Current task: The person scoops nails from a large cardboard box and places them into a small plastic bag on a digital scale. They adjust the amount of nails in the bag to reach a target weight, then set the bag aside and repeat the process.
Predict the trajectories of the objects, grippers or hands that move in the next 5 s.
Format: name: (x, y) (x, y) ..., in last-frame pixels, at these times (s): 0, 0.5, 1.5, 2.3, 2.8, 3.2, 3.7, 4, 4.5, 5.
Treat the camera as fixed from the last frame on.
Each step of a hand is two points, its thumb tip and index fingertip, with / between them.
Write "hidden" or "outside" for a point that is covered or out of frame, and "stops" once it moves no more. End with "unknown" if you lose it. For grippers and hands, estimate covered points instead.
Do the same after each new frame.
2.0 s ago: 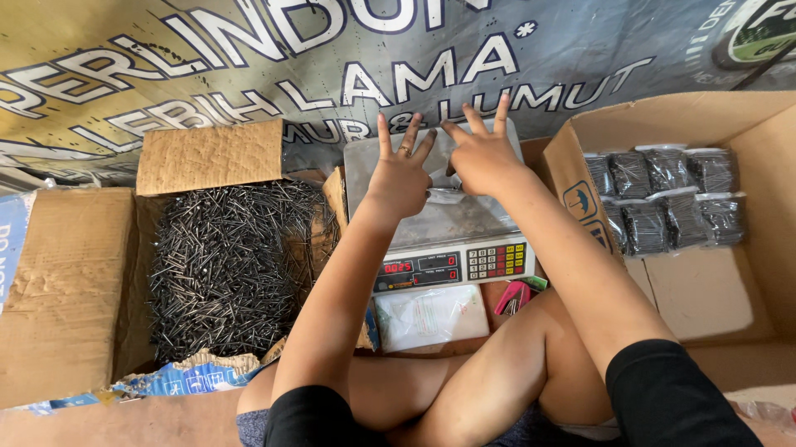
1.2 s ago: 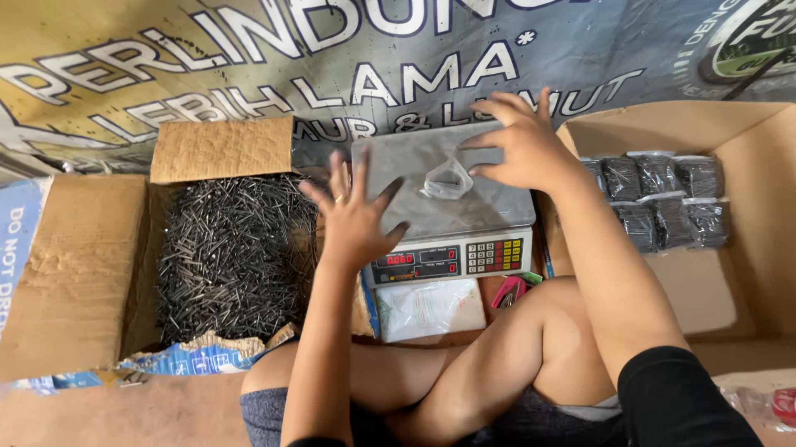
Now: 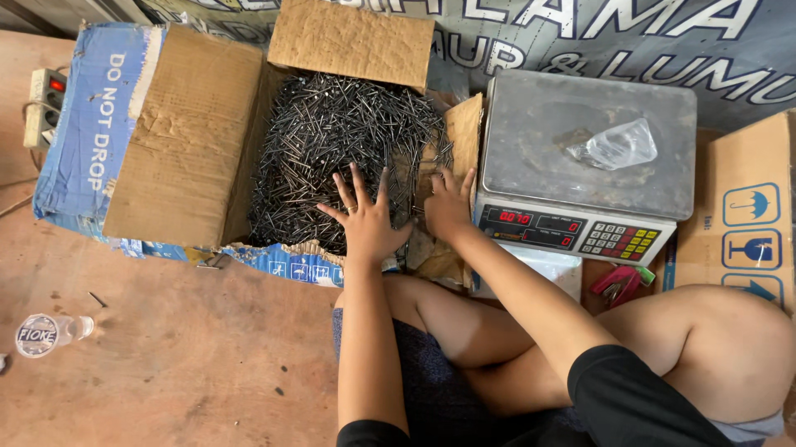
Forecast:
left hand: (416, 233)/(387, 172) (420, 226)/(391, 172) (420, 225)/(390, 168) (417, 218)/(386, 167) (415, 215)/(383, 167) (412, 214)/(381, 167) (410, 211)/(378, 168) stops
right hand: (430, 217)/(433, 221) (422, 225)/(428, 212) (431, 179)/(429, 179) (414, 227)/(424, 213) (416, 220)/(423, 222) (414, 228)/(417, 215) (411, 216)/(417, 211) (404, 215)/(406, 216) (413, 211)/(423, 194) (414, 234)/(413, 209)

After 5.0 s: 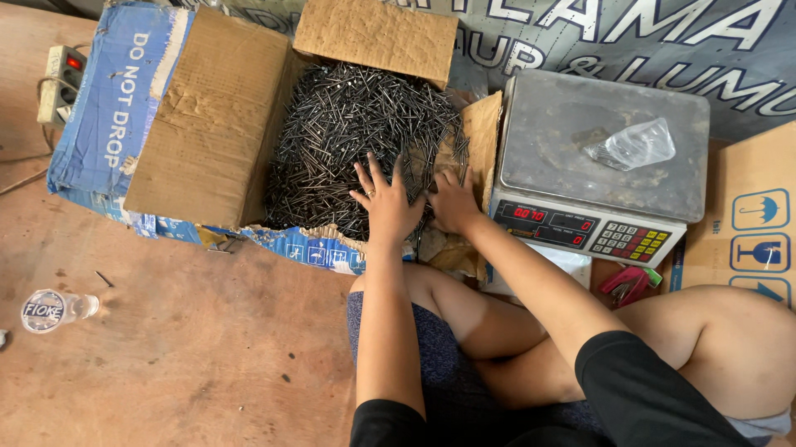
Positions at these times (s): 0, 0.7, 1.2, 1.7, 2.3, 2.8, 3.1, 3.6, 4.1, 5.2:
left hand: (432, 199)/(401, 158) (428, 201)/(399, 162) (428, 201)/(402, 163) (442, 228)/(412, 166) (450, 230)/(437, 162) (452, 225)/(439, 165) (445, 219)/(439, 167) (458, 228)/(441, 157) (455, 219)/(457, 174) (466, 201)/(446, 191)
right hand: (430, 227)/(430, 203) (428, 219)/(428, 210) (427, 224)/(423, 202) (429, 187)/(434, 200) (429, 193)/(427, 200) (437, 191)/(430, 196) (433, 187)/(422, 190) (426, 204)/(423, 209) (420, 193)/(411, 188) (430, 172)/(442, 186)

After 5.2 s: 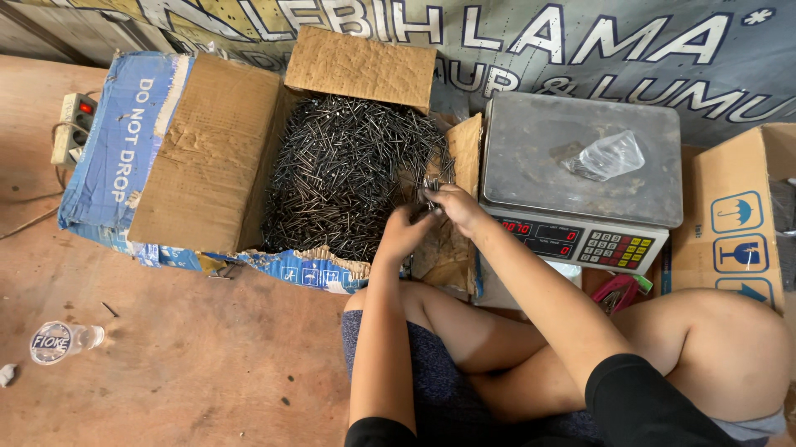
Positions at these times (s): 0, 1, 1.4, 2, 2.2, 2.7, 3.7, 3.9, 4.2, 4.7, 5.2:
small clear plastic bag: (606, 156) (606, 156) (606, 156) (606, 156) (606, 156) (606, 156) (592, 163) stops
handful of dark nails: (428, 197) (418, 198) (423, 199) (423, 192) (425, 191) (541, 165) (603, 153) (601, 151) (611, 154) (609, 156) (600, 158)
left hand: (450, 216)/(432, 207) (424, 200)/(435, 200) (426, 202)/(440, 209) (419, 197)/(406, 189) (420, 211)/(413, 182) (461, 237)/(450, 194) (604, 161)/(606, 159) (598, 162)/(600, 161) (595, 160)/(595, 156) stops
right hand: (415, 190)/(428, 203) (407, 187)/(404, 193) (408, 194)/(410, 199) (405, 194)/(409, 199) (406, 199)/(414, 204) (522, 186)/(533, 179) (601, 162)/(608, 161) (599, 164)/(604, 159) (611, 174)/(612, 159) (609, 170)/(612, 163) (623, 163)/(622, 152)

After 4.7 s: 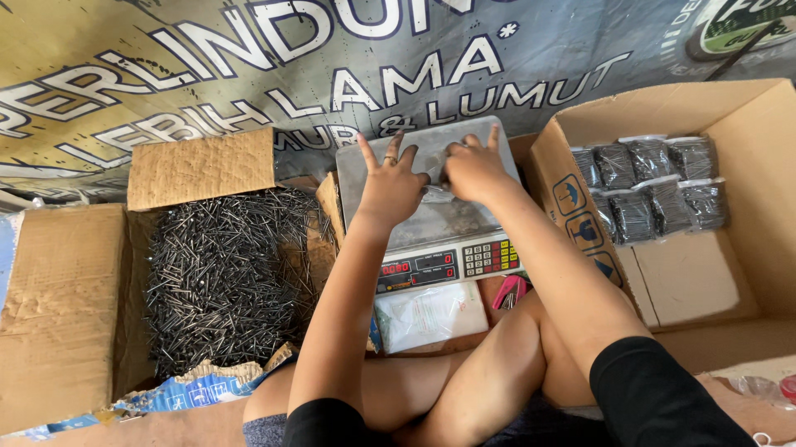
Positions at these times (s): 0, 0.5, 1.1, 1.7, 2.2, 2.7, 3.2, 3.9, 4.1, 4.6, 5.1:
left hand: (425, 196)/(426, 189) (426, 192)/(427, 191) (423, 195)/(424, 192) (425, 209)/(424, 196) (438, 205)/(421, 195) (428, 201)/(418, 192) (426, 193)/(421, 186) (411, 217)/(403, 183) (331, 280)/(311, 242) (275, 309)/(244, 295) (237, 312)/(208, 301)
right hand: (446, 194)/(449, 185) (459, 182)/(456, 172) (460, 193)/(455, 193) (458, 198)/(456, 184) (454, 196)/(448, 180) (455, 189)/(452, 173) (452, 194)/(451, 167) (463, 170)/(464, 148) (447, 182)/(449, 162) (362, 304)/(348, 291) (301, 346)/(255, 314)

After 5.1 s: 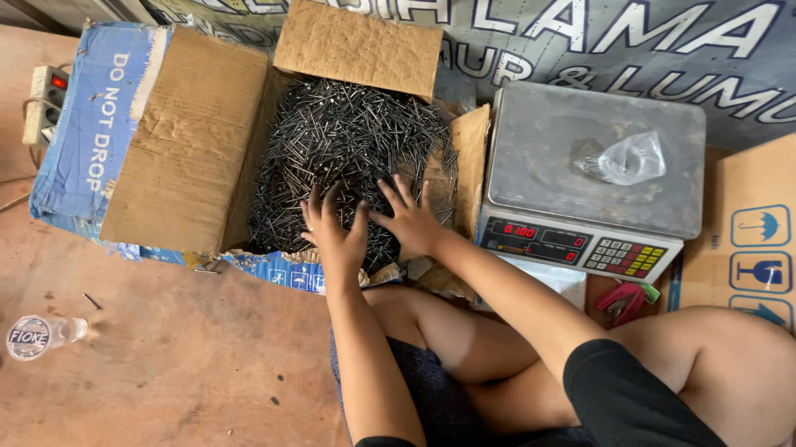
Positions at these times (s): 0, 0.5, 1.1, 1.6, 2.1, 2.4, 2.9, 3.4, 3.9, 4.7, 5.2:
right hand: (398, 267)/(365, 218) (394, 254)/(360, 228) (416, 225)/(404, 211) (401, 281)/(361, 246) (398, 273)/(363, 232) (403, 266)/(363, 229) (399, 238)/(391, 216) (391, 250)/(364, 232) (384, 242)/(365, 230) (386, 270)/(369, 226) (391, 258)/(371, 229)

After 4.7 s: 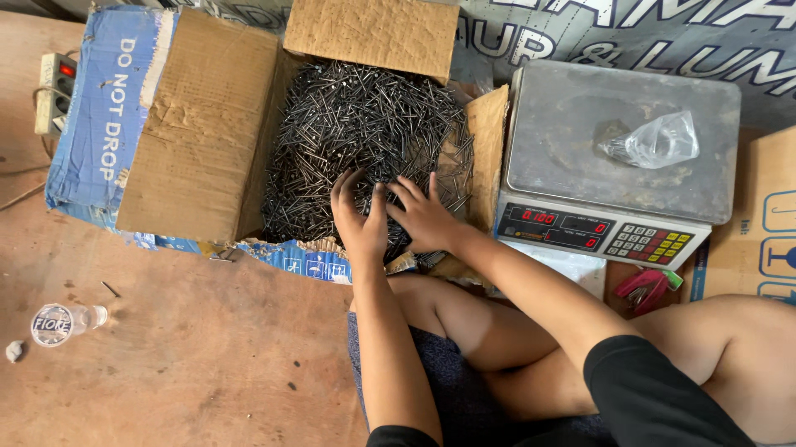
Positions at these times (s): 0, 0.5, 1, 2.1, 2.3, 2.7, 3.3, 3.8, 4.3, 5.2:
left hand: (384, 184)/(363, 169) (382, 181)/(362, 166) (382, 184)/(362, 169) (389, 182)/(371, 166) (391, 182)/(373, 168) (391, 182)/(374, 167) (396, 182)/(380, 167) (400, 183)/(382, 168) (441, 205)/(409, 181) (395, 181)/(396, 172)
right hand: (399, 258)/(381, 213) (404, 245)/(384, 216) (423, 207)/(414, 190) (417, 205)/(412, 202) (412, 205)/(412, 202) (435, 200)/(426, 199) (432, 208)/(425, 202) (424, 208)/(426, 202) (419, 185)/(424, 187) (427, 195)/(431, 192)

